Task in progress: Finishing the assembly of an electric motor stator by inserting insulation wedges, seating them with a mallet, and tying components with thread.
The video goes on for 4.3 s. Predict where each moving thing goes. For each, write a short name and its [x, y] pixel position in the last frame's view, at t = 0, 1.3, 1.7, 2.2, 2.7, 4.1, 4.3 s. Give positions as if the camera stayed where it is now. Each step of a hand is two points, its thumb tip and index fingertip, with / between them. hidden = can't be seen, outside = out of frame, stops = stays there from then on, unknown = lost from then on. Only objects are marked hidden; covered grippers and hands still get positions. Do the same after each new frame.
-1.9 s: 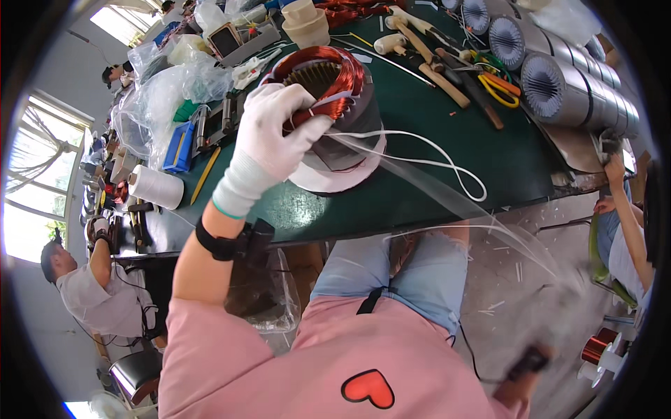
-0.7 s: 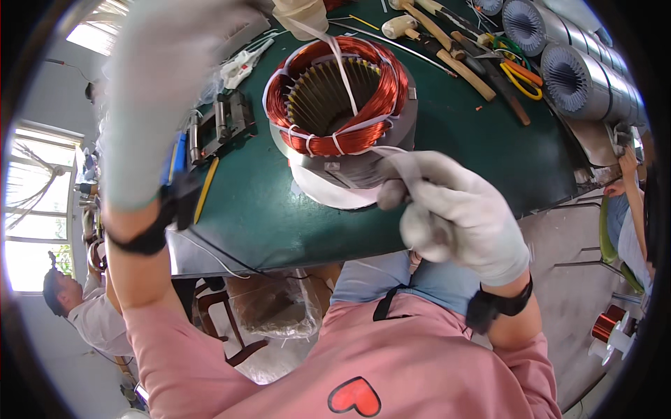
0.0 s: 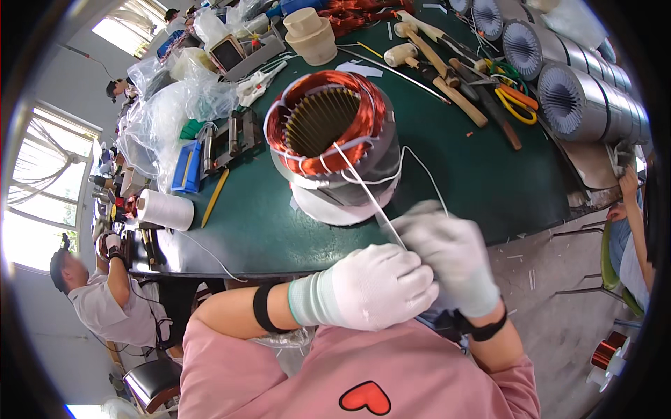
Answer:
stator with copper windings: [333, 138] [340, 143] [334, 144] [352, 147] [329, 135] [348, 148] [343, 150]
white binding thread: [372, 199] [379, 211] [329, 189] [468, 205] [361, 219] [426, 256] [376, 230]
left hand: [398, 302]/[423, 288] [311, 164]/[306, 145] [300, 109]/[316, 104] [335, 173]/[358, 163] [403, 359]/[418, 347] [313, 172]/[306, 158] [320, 180]/[307, 159]
right hand: [439, 230]/[427, 235] [464, 248]/[442, 228] [358, 199]/[352, 201] [587, 255]/[576, 235] [362, 208]/[349, 222] [583, 311]/[584, 292] [544, 275]/[543, 251]

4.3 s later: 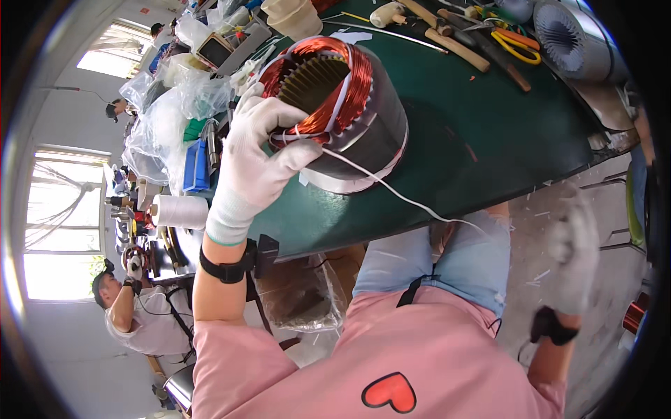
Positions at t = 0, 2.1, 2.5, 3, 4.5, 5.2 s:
stator with copper windings: [335, 107] [302, 100] [315, 97] [336, 104] [322, 109] [306, 80]
white binding thread: [398, 196] [344, 156] [335, 155] [460, 207] [489, 142] [366, 172]
metal lacing needle: hidden [382, 203] [352, 192] hidden hidden [425, 80]
left hand: [318, 144]/[302, 125] [373, 253]/[392, 231] [325, 142]/[311, 121] [308, 133]/[300, 119] [277, 116]/[285, 101] [333, 145]/[341, 103]
right hand: [581, 231]/[578, 203] [396, 148]/[380, 179] [347, 203]/[351, 211] [628, 286]/[635, 269] unknown

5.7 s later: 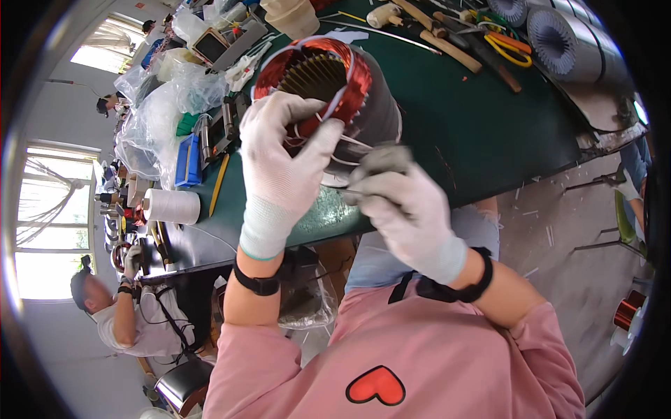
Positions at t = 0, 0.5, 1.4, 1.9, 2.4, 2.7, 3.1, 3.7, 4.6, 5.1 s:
stator with copper windings: [330, 100] [329, 105] [315, 104] [301, 105] [327, 106] [303, 105] [298, 80] [304, 100] [319, 110] [315, 105]
white binding thread: [351, 152] [385, 175] [347, 166] [329, 142] [470, 150] [341, 147] [337, 149] [346, 144] [401, 165] [353, 158]
metal lacing needle: hidden hidden [338, 172] [224, 41] hidden hidden hidden [348, 171] hidden hidden
left hand: [331, 127]/[315, 118] [311, 143]/[298, 119] [283, 87]/[293, 83] [179, 46]/[184, 29] [314, 126]/[332, 115] [371, 215]/[393, 202] [325, 153]/[333, 93] [321, 150]/[334, 103] [314, 139]/[300, 127] [306, 130]/[300, 103]
right hand: [365, 205]/[363, 192] [518, 200]/[507, 172] [347, 199]/[328, 216] [379, 183]/[343, 166] unknown

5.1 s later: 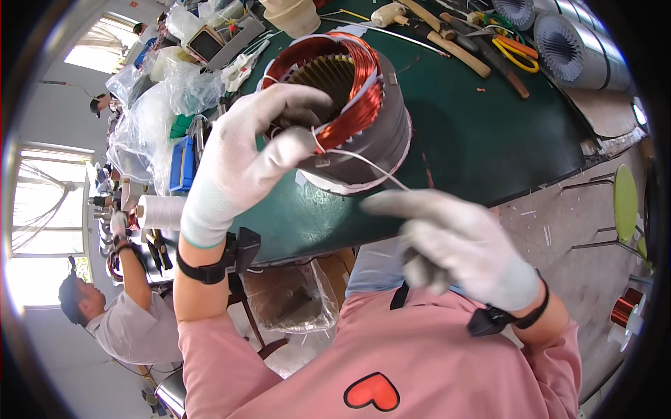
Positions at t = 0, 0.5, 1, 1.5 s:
stator with copper windings: [338, 107] [354, 96] [355, 97] [379, 91]
white binding thread: [372, 166] [364, 155] [384, 169] [558, 183]
left hand: [328, 136]/[313, 102] [314, 83]/[322, 63] [206, 50]/[209, 36] [367, 132]/[384, 115]
right hand: [413, 222]/[383, 219] [392, 183]/[349, 196] [404, 210]/[355, 194] unknown

